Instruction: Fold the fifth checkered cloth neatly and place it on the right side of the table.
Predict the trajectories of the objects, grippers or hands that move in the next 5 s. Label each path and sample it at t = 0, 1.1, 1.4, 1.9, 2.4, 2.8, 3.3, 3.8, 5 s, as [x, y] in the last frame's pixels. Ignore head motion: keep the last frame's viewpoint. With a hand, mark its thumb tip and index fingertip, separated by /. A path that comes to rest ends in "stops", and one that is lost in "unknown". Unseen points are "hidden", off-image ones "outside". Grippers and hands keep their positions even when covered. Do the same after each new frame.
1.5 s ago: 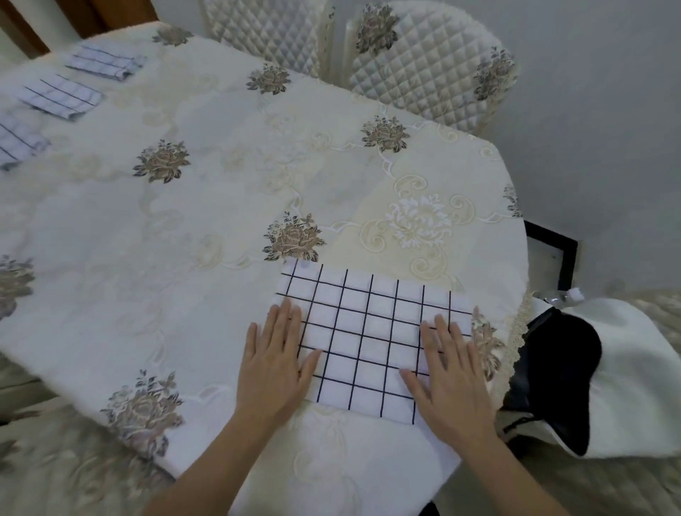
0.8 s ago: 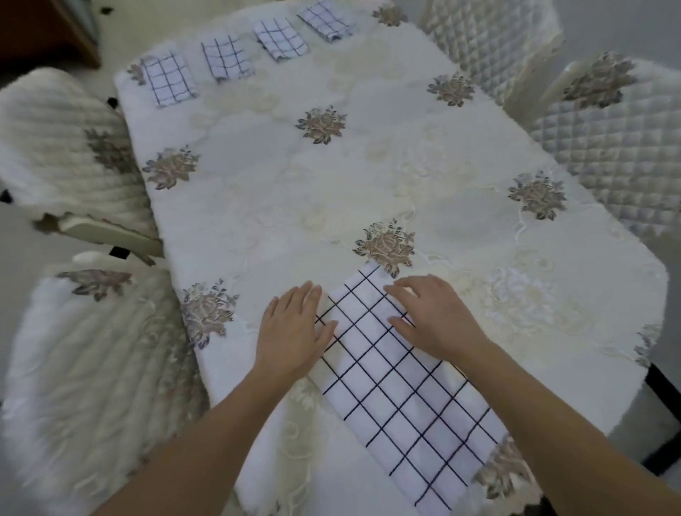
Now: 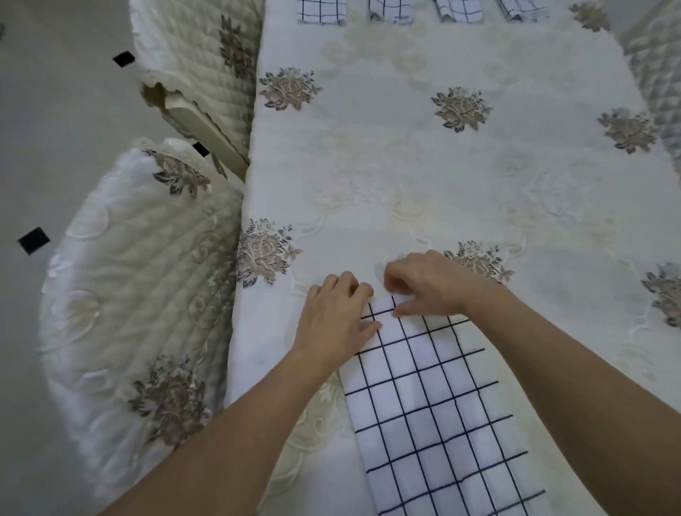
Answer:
white checkered cloth: [431, 415] [370, 317] [391, 356] [380, 361] [379, 366] [373, 359] [382, 358] [378, 366] [375, 362]
left hand: [379, 324]/[365, 296] [360, 213]/[363, 212] [351, 338]/[372, 323] [349, 433]/[356, 397] [366, 377]/[363, 344] [374, 357]/[360, 309] [376, 386]/[357, 335] [360, 373]/[346, 322] [416, 342]/[445, 329]
right hand: [391, 314]/[393, 291] [404, 229]/[396, 229] [430, 326]/[416, 311] [407, 410]/[402, 388] [402, 379]/[405, 348] [389, 337]/[408, 291] [378, 360]/[397, 317] [382, 343]/[408, 302] [452, 377]/[474, 366]

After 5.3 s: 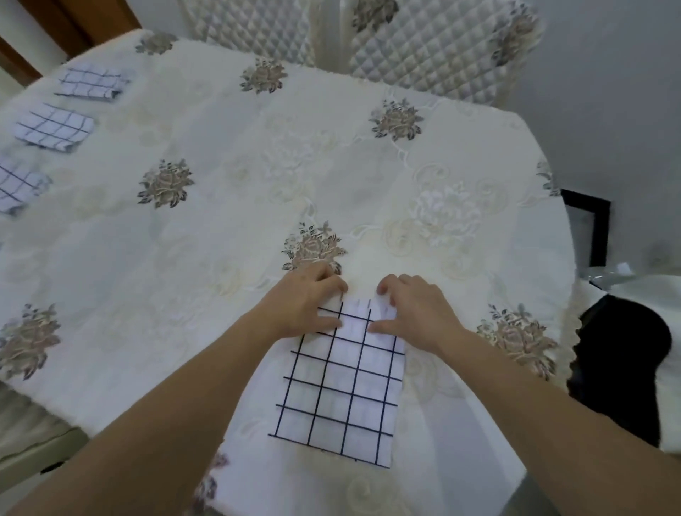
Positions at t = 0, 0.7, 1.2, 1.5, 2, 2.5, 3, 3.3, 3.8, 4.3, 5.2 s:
white checkered cloth: [343, 378] [369, 354] [367, 345] [376, 342] [388, 376] [405, 398] [411, 408] [407, 415] [413, 421] [412, 421] [401, 420]
left hand: [340, 325]/[341, 289] [346, 305]/[351, 284] [339, 295]/[335, 285] [337, 301]/[331, 297] [336, 353]/[336, 349] [349, 398]/[346, 356] [345, 388]/[353, 370] [336, 388]/[347, 374] [403, 452]/[389, 391] [401, 446]/[392, 388] [394, 428]/[377, 377]
right hand: [365, 326]/[379, 293] [384, 302]/[393, 292] [384, 302]/[393, 291] [390, 294]/[395, 293] [415, 341]/[405, 327] [435, 369]/[417, 356] [463, 391]/[433, 378] [465, 409]/[436, 405] [465, 452]/[440, 426] [385, 422]/[387, 378] [409, 431]/[434, 373]

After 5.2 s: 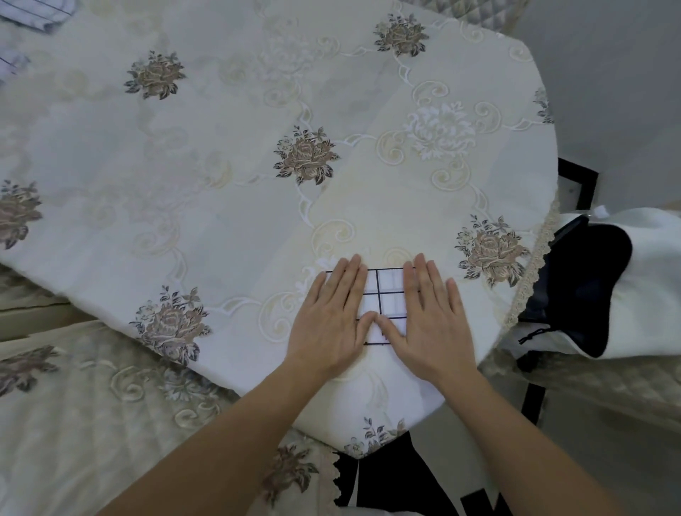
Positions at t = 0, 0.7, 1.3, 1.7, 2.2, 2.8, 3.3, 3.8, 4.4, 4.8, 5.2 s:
white checkered cloth: [378, 306] [388, 305] [386, 305] [378, 306] [387, 309] [385, 306] [382, 288] [331, 309] [291, 411] outside outside
left hand: [370, 310]/[359, 268] [363, 310]/[354, 266] [364, 313]/[350, 267] [344, 309]/[325, 268] [349, 303]/[327, 260] [351, 304]/[313, 272] [303, 314]/[282, 310] [264, 333]/[306, 326] [219, 448]/[263, 449] outside outside
right hand: [384, 312]/[412, 267] [342, 305]/[366, 263] [402, 309]/[427, 267] [401, 310]/[425, 268] [366, 274]/[371, 256] [368, 293]/[383, 280] [377, 260]/[381, 271] [344, 259]/[325, 272] [296, 341]/[343, 377] [266, 460]/[303, 470] outside

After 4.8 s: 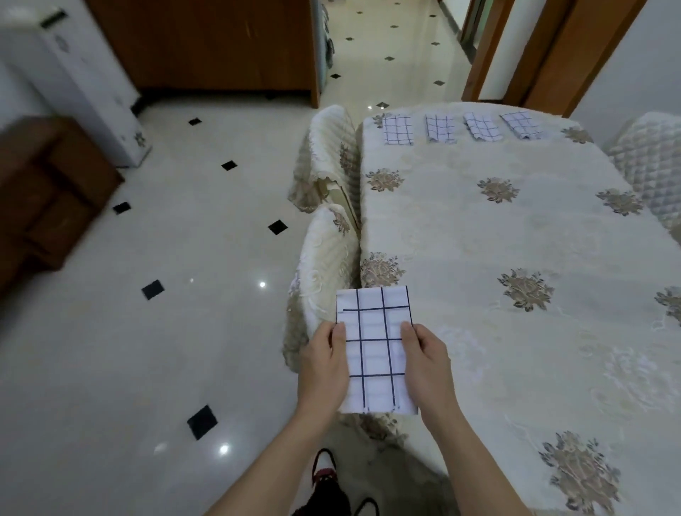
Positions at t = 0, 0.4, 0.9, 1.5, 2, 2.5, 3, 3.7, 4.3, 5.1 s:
white checkered cloth: [376, 349] [255, 372] [127, 305] [111, 213] [181, 127] [234, 95] [278, 51] [368, 39] [431, 37] [518, 44]
left hand: [340, 324]/[348, 343] [206, 365]/[212, 394] [89, 302]/[91, 323] [86, 207]/[82, 219] [161, 116]/[161, 127] [220, 85]/[219, 91] [270, 41]/[268, 48] [366, 29]/[361, 34] [431, 29]/[426, 31] [527, 34]/[518, 37]
right hand: [405, 323]/[397, 349] [277, 335]/[280, 364] [143, 274]/[155, 296] [132, 194]/[132, 206] [197, 115]/[199, 131] [248, 88]/[246, 101] [291, 47]/[287, 58] [381, 38]/[374, 46] [443, 39]/[435, 40] [526, 45]/[516, 50]

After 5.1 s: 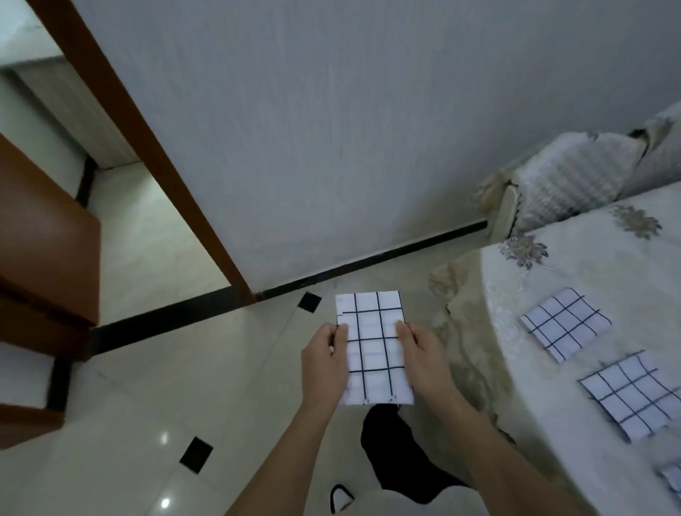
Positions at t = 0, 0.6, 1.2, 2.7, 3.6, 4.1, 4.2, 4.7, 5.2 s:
white checkered cloth: [372, 347] [457, 240] [540, 267] [537, 272] [539, 273] [544, 271] stops
white checkered cloth: [566, 323] [566, 323] [566, 323] [566, 323] [566, 323] [566, 323] [566, 323] [575, 329] [588, 323]
left hand: [343, 328]/[345, 347] [443, 214]/[441, 226] [538, 239]/[537, 243] [539, 249]/[531, 246] [495, 275]/[519, 266] [508, 275]/[529, 263] [516, 280]/[537, 270] [526, 333]/[555, 323] [548, 326]/[567, 318]
right hand: [399, 326]/[393, 348] [486, 229]/[477, 245] [574, 268]/[563, 274] [569, 279]/[563, 285] [522, 285]/[537, 280] [533, 285]/[549, 283] [545, 298]/[564, 295] [560, 349]/[574, 340] [579, 349]/[588, 334]

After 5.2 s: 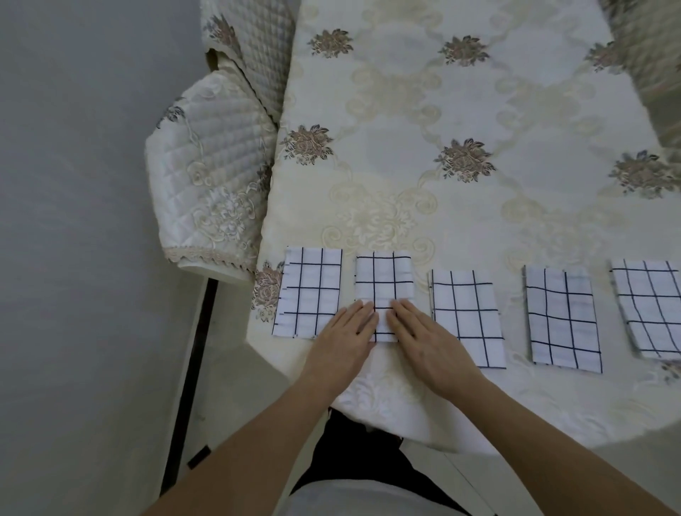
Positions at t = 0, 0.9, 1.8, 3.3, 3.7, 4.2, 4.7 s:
white checkered cloth: [467, 318] [467, 318] [468, 317] [466, 307] [467, 300] [474, 304] [479, 305]
left hand: [370, 344]/[371, 316] [368, 373]/[364, 335] [412, 351]/[421, 318] [457, 354]/[457, 328] [450, 349]/[457, 322] [473, 355]/[474, 323] [555, 361]/[549, 330]
right hand: [407, 339]/[395, 311] [391, 342]/[403, 314] [451, 358]/[450, 317] [502, 354]/[490, 327] [495, 346]/[483, 316] [503, 351]/[500, 318] [598, 364]/[585, 332]

